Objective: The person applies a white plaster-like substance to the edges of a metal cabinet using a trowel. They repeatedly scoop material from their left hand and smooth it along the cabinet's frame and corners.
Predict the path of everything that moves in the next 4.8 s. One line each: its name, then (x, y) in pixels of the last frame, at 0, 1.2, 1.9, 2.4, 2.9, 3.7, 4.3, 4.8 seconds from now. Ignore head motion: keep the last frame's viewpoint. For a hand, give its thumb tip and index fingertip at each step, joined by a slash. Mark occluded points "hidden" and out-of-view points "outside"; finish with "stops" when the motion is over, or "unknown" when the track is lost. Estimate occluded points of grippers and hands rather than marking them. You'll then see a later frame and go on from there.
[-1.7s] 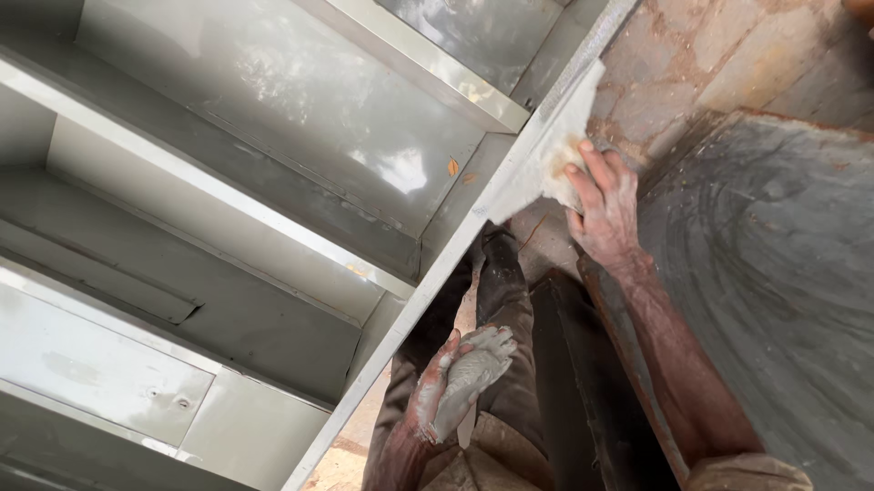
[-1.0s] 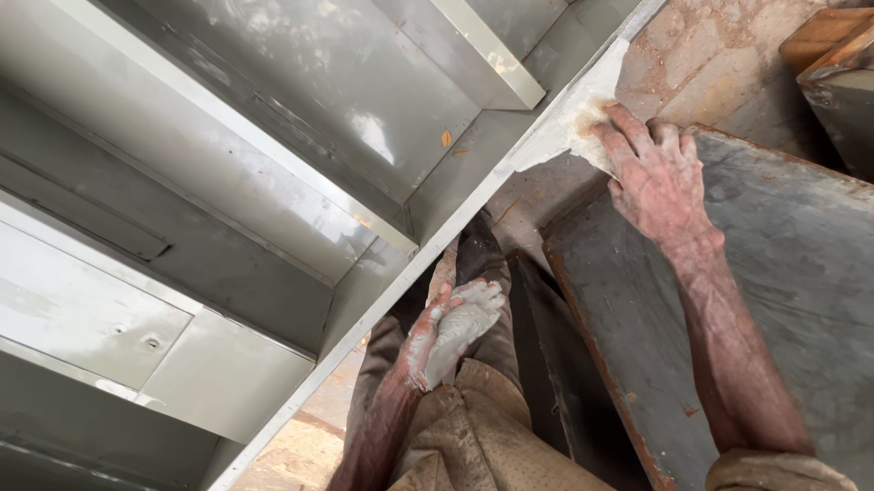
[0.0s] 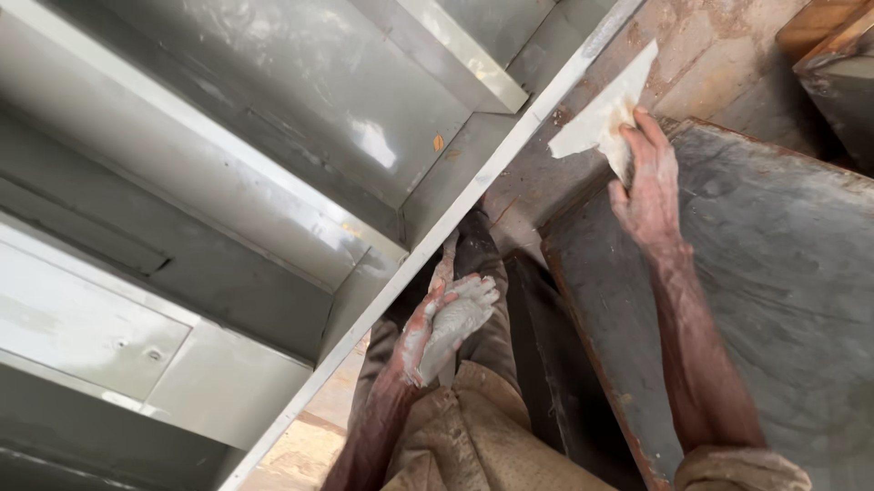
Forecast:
wide putty trowel: (612, 116) (551, 126) (577, 280) (490, 264) (527, 159) (604, 255) (704, 172) (567, 109)
lump of white putty: (455, 327) (440, 330) (438, 282) (345, 295) (330, 333) (463, 263) (451, 244) (467, 290)
left hand: (436, 283)/(477, 278) (420, 291)/(461, 286) (384, 228)/(458, 210) (254, 283)/(332, 222) (251, 319)/(319, 267) (400, 223)/(483, 179) (418, 190)/(471, 187) (446, 252)/(477, 253)
right hand: (621, 181)/(625, 130) (586, 191)/(565, 140) (533, 351)/(537, 279) (542, 316)/(508, 262) (601, 184)/(553, 158) (614, 325)/(607, 258) (651, 235)/(689, 179) (568, 147)/(588, 113)

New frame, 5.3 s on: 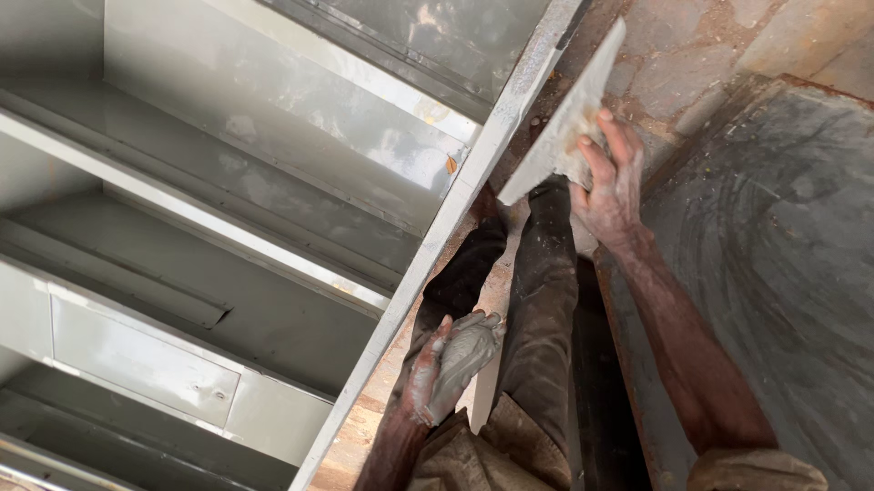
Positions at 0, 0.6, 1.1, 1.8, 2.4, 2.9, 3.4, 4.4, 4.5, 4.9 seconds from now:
wide putty trowel: (571, 130) (577, 131) (573, 133) (580, 128) (537, 106) (537, 102) (628, 91) (593, 72) (586, 68) (620, 64)
lump of white putty: (463, 357) (475, 358) (459, 361) (463, 354) (452, 355) (447, 351) (456, 350) (489, 339) stops
left hand: (442, 318)/(482, 315) (447, 320)/(497, 308) (430, 316)/(479, 309) (436, 312)/(486, 306) (421, 316)/(471, 301) (415, 306)/(465, 298) (422, 322)/(477, 297) (463, 301)/(508, 293) stops
right hand: (571, 163)/(585, 139) (605, 163)/(590, 132) (601, 186)/(580, 145) (611, 190)/(592, 144) (610, 160)/(555, 113) (605, 156)/(552, 105) (658, 179)/(644, 117) (617, 126)/(612, 88) (610, 121)/(598, 76) (662, 145)/(639, 83)

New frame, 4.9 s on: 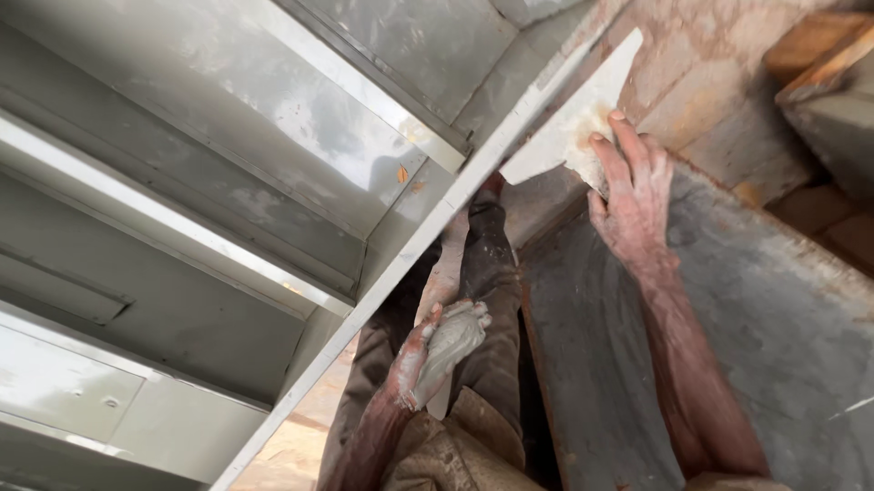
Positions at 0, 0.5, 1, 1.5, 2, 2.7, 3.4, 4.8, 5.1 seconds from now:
wide putty trowel: (582, 125) (562, 100) (569, 98) (568, 103) (559, 100) (609, 76) (592, 87) (620, 53) (611, 41)
lump of white putty: (452, 345) (438, 337) (444, 328) (446, 332) (441, 328) (452, 321) (503, 305) (507, 292) (495, 285)
left hand: (434, 309)/(469, 304) (412, 312)/(457, 296) (417, 304)/(464, 295) (421, 298)/(465, 288) (413, 298)/(458, 284) (433, 279)/(471, 280) (481, 261)/(514, 262) (482, 251)/(523, 248) (469, 247)/(509, 242)
right hand: (601, 193)/(597, 146) (603, 178)/(577, 117) (608, 173)/(588, 131) (612, 176)/(585, 116) (603, 177)/(576, 118) (610, 116)/(628, 79) (593, 130)/(613, 97) (651, 136)/(640, 62) (651, 121)/(628, 50)

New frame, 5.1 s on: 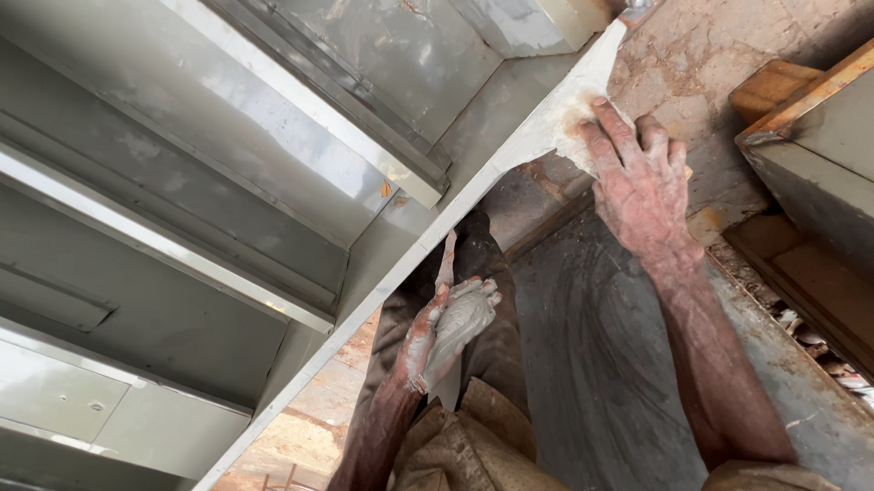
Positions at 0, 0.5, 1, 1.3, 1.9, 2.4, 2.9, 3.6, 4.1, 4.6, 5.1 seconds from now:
wide putty trowel: (571, 113) (595, 171) (574, 119) (569, 117) (624, 235) (565, 296) (633, 93) (621, 92) (605, 76) (597, 85) (621, 73)
lump of white putty: (460, 323) (460, 324) (451, 318) (444, 315) (455, 284) (536, 210) (476, 289) (492, 293) (496, 290) (498, 289) (527, 271)
left hand: (437, 290)/(475, 282) (436, 289)/(479, 280) (424, 283)/(468, 273) (417, 280)/(460, 272) (431, 241)/(480, 220) (468, 139)/(575, 146) (458, 250)/(479, 247) (484, 258)/(505, 264) (488, 255)/(510, 254) (490, 261)/(509, 264) (499, 276)/(528, 238)
right hand: (604, 184)/(584, 126) (632, 215)/(606, 174) (607, 196)/(587, 134) (605, 189)/(585, 129) (621, 305)/(622, 246) (600, 372)/(571, 305) (623, 155)/(652, 106) (611, 127)/(639, 100) (609, 119)/(620, 82) (607, 120)/(610, 97) (625, 115)/(637, 78)

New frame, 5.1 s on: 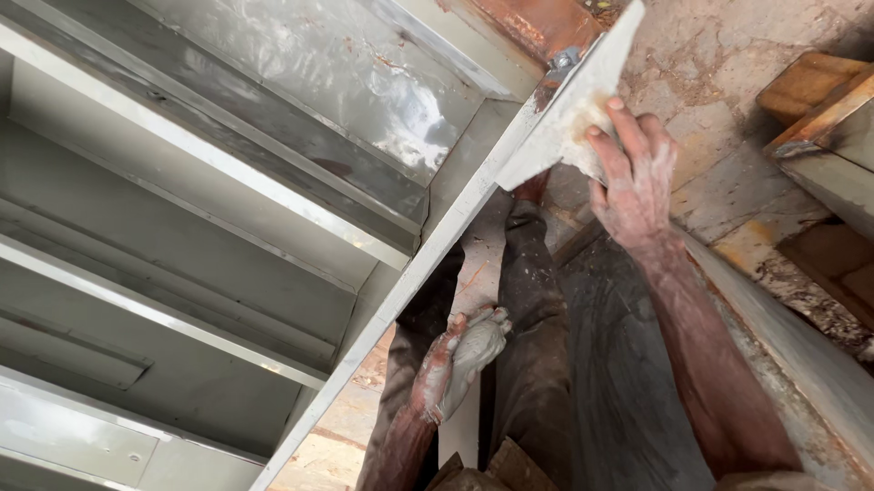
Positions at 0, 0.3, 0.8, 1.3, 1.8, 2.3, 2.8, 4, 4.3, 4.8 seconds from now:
wide putty trowel: (580, 115) (586, 138) (576, 99) (585, 90) (597, 95) (573, 98) (679, 183) hidden hidden hidden
lump of white putty: (475, 349) (475, 350) (469, 350) (465, 349) (477, 352) (468, 349) (422, 324) hidden outside hidden
left hand: (439, 360)/(482, 308) (453, 316)/(490, 298) (445, 318)/(487, 307) (441, 317)/(483, 303) (452, 315)/(495, 305) (440, 313)/(485, 301) (370, 297)/(429, 251) unknown
right hand: (596, 155)/(592, 124) (619, 187)/(600, 147) (629, 182)/(594, 115) (626, 153)/(598, 104) (649, 189)/(620, 126) (625, 185)/(588, 118) (692, 281)/(694, 197) unknown

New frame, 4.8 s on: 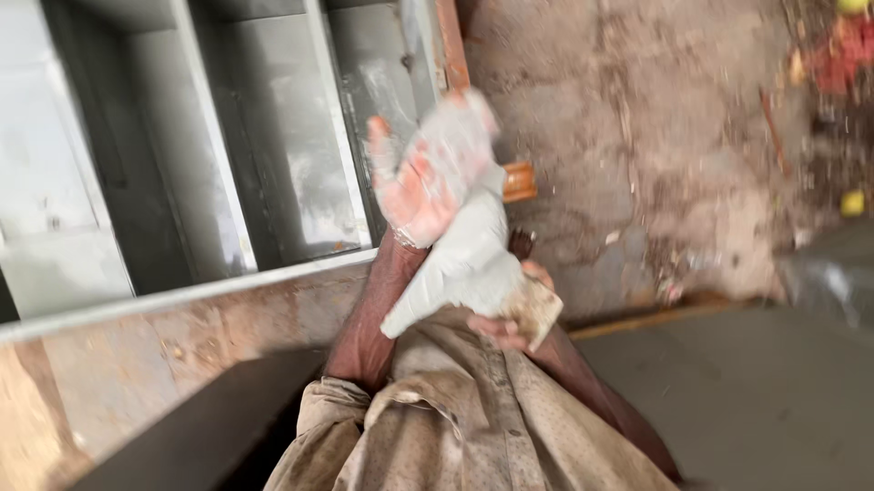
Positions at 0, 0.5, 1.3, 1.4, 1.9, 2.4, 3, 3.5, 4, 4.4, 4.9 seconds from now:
wide putty trowel: (471, 266) (582, 151) (589, 34) (617, 16) (644, 78) (769, 176) (815, 113) outside outside outside outside
lump of white putty: (464, 248) (576, 142) (526, 184) (581, 161) (639, 196) (728, 200) (794, 126) (677, 19) outside outside outside
left hand: (367, 122)/(456, 102) (400, 170)/(465, 138) (479, 213)/(466, 158) (525, 197)/(528, 122) (593, 227)/(582, 173) (649, 233)/(633, 174) (716, 236)/(737, 131) (631, 60)/outside outside outside outside
right hand: (536, 262)/(478, 278) (600, 224)/(561, 177) (656, 72)/(602, 59) (698, 10)/(638, 39) (704, 50)/(643, 73) (782, 121)/(765, 184) (845, 38)/(815, 127) outside outside outside outside

